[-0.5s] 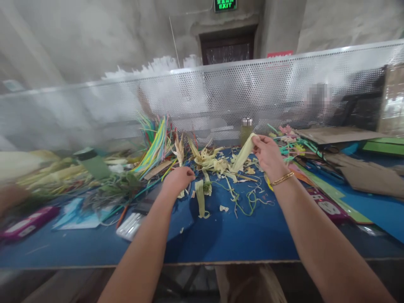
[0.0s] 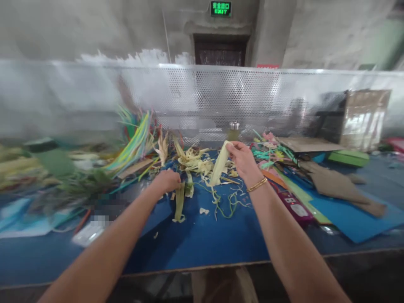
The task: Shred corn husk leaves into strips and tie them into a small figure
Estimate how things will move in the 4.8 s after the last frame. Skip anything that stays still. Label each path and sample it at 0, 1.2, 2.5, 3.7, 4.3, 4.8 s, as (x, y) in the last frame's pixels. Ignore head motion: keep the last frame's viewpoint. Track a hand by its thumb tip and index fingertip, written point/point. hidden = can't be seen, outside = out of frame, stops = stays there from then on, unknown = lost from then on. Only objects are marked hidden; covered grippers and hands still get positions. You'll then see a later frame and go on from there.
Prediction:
pale corn husk strip bundle: (219, 164) (206, 183) (206, 183) (225, 162) (223, 169) (210, 179)
left hand: (184, 187)/(185, 185) (203, 164)/(205, 162) (207, 166)/(209, 164) (221, 182)/(221, 185) (204, 160)/(207, 160) (218, 171)/(219, 174)
right hand: (232, 145)/(233, 146) (204, 167)/(211, 159) (206, 164)/(211, 159) (232, 147)/(235, 149) (231, 146)/(233, 145) (216, 156)/(219, 157)

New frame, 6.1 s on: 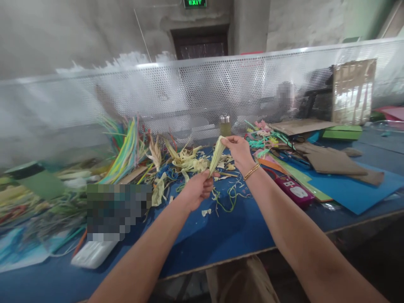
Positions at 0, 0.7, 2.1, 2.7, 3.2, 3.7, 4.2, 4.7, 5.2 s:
pale corn husk strip bundle: (217, 156) (200, 178) (211, 155) (158, 155) (194, 159) (171, 159) (183, 160) stops
light green string: (228, 199) (228, 199) (228, 199) (218, 201) (218, 193) (208, 147) (203, 177) (199, 165) (201, 157)
left hand: (211, 171)/(217, 177) (206, 166)/(209, 167) (204, 173)/(201, 178) (167, 159)/(165, 161) (195, 170)/(194, 173) (179, 168)/(176, 168) (190, 167)/(188, 168) (191, 169)/(188, 170) (187, 169)/(186, 171)
right hand: (221, 139)/(224, 141) (200, 155)/(204, 156) (217, 143)/(219, 145) (200, 190)/(206, 188) (196, 170)/(199, 169) (242, 122)/(238, 130) (201, 171)/(201, 170) (209, 156)/(206, 156) (213, 148)/(213, 148)

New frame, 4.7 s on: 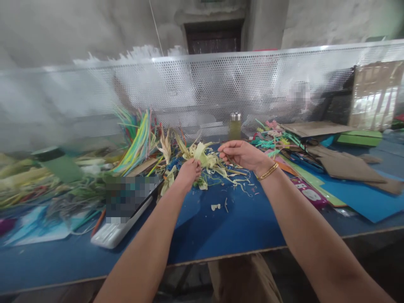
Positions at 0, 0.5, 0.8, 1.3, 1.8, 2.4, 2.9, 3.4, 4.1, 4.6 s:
pale corn husk strip bundle: (199, 153) (197, 154) (195, 153) (198, 151) (204, 152) (203, 153) (207, 158) (203, 150) (196, 136) (197, 152)
light green string: (215, 160) (216, 152) (218, 151) (217, 170) (217, 175) (219, 174) (217, 177) (231, 173) (263, 209) (263, 209)
right hand: (224, 151)/(220, 151) (229, 144)/(228, 144) (232, 136)/(230, 140) (214, 166)/(213, 164) (209, 171)/(207, 165) (212, 166)/(212, 167) (208, 168)/(207, 169) (223, 157)/(223, 158) (225, 158)/(226, 160) (223, 163)/(223, 165)

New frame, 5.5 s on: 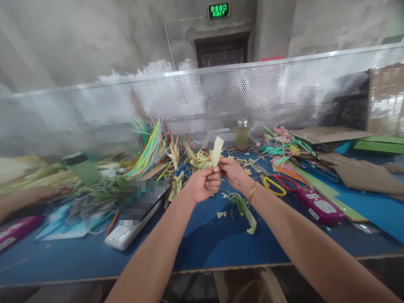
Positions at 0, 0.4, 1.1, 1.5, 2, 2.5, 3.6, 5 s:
pale corn husk strip bundle: (217, 153) (221, 159) (217, 158) (214, 164) (213, 167) (215, 167) (220, 179) (199, 164)
left hand: (218, 169)/(215, 171) (218, 171)/(216, 174) (214, 167)/(210, 169) (211, 170)/(209, 175) (218, 175)/(216, 179) (220, 181)/(220, 184) (204, 171)/(198, 176) unknown
right hand: (217, 167)/(210, 164) (219, 171)/(218, 174) (213, 170)/(212, 172) (215, 170)/(214, 173) (216, 172)/(215, 173) (217, 173)/(218, 175) (238, 152)/(243, 157) (225, 166)/(225, 171)

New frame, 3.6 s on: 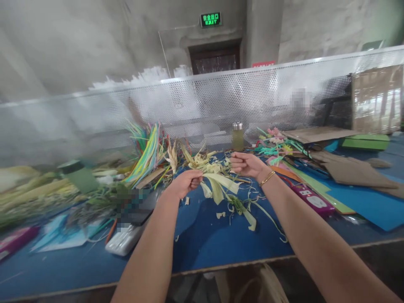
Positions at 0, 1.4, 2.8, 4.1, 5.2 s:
pale corn husk strip bundle: (218, 181) (197, 167) (209, 166) (210, 166) (205, 168)
right hand: (234, 155)/(239, 159) (222, 169)/(222, 174) (216, 173)/(220, 174) (216, 172)/(216, 175) (213, 173)/(220, 184)

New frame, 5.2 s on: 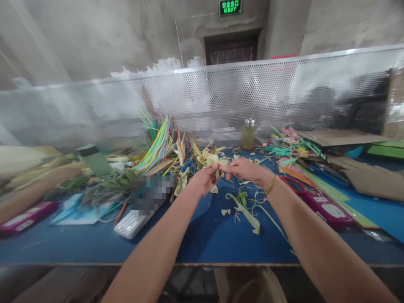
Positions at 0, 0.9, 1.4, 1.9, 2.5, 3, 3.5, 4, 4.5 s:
scissors with yellow and red handles: (288, 183) hidden hidden (295, 171) (271, 193) (249, 186) (274, 187) (287, 198) (292, 192)
right hand: (222, 169)/(229, 180) (242, 156)/(243, 162) unknown

